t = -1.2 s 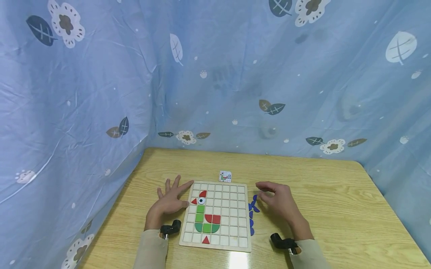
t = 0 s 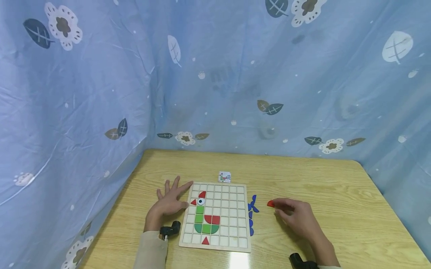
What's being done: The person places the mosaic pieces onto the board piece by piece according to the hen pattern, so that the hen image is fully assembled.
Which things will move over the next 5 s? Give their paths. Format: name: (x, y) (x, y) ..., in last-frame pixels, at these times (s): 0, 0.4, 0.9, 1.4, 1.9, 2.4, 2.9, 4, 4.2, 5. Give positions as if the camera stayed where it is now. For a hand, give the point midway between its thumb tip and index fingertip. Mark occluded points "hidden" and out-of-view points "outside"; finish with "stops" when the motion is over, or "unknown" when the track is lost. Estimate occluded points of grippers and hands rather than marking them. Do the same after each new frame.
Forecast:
red quarter-circle mosaic piece: (271, 204) (271, 203) (269, 204) (268, 199) (270, 211) (269, 214) (263, 212) (245, 214) (236, 216) (224, 220)
right hand: (276, 208) (275, 202) (274, 213) (266, 201) (272, 209) (269, 214) (266, 214) (243, 215) (233, 217) (221, 219)

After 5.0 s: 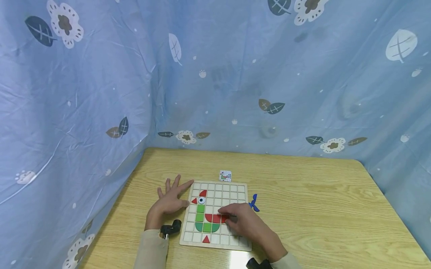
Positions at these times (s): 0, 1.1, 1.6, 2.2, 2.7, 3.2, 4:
blue semicircle mosaic piece: (256, 208) (263, 212) (268, 216) (256, 209) (236, 207) (225, 211) (225, 212)
right hand: (222, 218) (261, 214) (268, 218) (256, 213) (234, 210) (222, 213) (222, 213)

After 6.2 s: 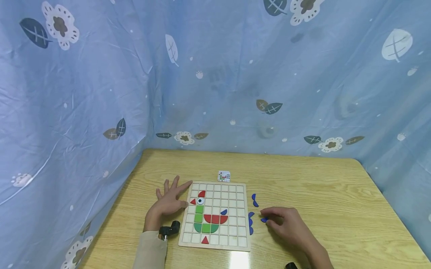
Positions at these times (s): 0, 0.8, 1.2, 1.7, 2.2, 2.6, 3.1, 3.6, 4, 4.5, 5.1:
blue semicircle mosaic piece: (265, 220) (260, 213) (248, 204) (234, 202) stops
blue semicircle mosaic piece: (255, 204) (255, 204) (255, 204) hidden hidden hidden hidden (262, 216) (266, 215) (263, 212) (244, 207)
right hand: (265, 219) (259, 216) (245, 206) (232, 205) (229, 206) (232, 205) (250, 207) (262, 218) (268, 215) (261, 214) (243, 209)

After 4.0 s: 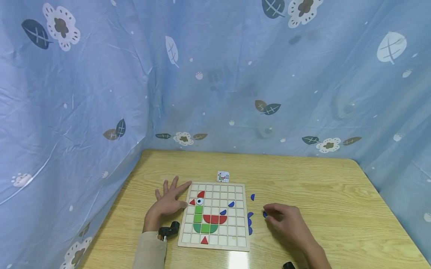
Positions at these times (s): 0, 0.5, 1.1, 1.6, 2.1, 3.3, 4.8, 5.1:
blue semicircle mosaic piece: (265, 214) (262, 211) (244, 206) (233, 211) stops
blue semicircle mosaic piece: (250, 214) (250, 214) hidden hidden hidden (265, 223) (249, 214) (240, 217)
right hand: (267, 215) (260, 214) (242, 209) (231, 213) (228, 216) (264, 226) (249, 217) (239, 219)

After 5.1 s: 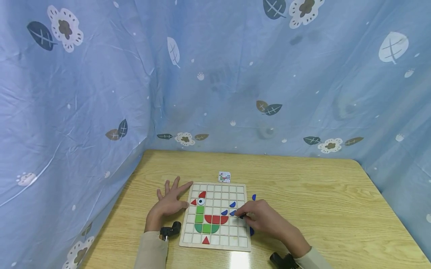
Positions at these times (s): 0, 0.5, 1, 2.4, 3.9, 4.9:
blue semicircle mosaic piece: (242, 217) (234, 222) stops
blue semicircle mosaic piece: hidden hidden hidden (263, 227) (251, 206) (240, 205)
right hand: (240, 220) (232, 225) (230, 226) (260, 226) (250, 208) (237, 206)

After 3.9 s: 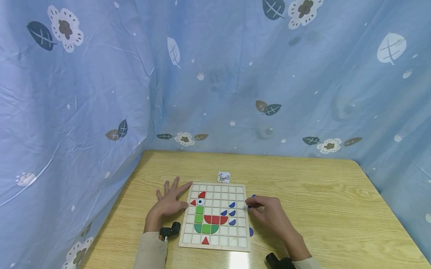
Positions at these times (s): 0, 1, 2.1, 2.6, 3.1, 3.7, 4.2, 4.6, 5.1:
blue semicircle mosaic piece: (251, 206) (240, 205) stops
blue semicircle mosaic piece: (254, 196) hidden hidden (267, 219) (263, 216) (246, 213) (240, 212) stops
right hand: (250, 208) (237, 206) (257, 213) (269, 221) (262, 218) (245, 214) (238, 214) (240, 213) (250, 224)

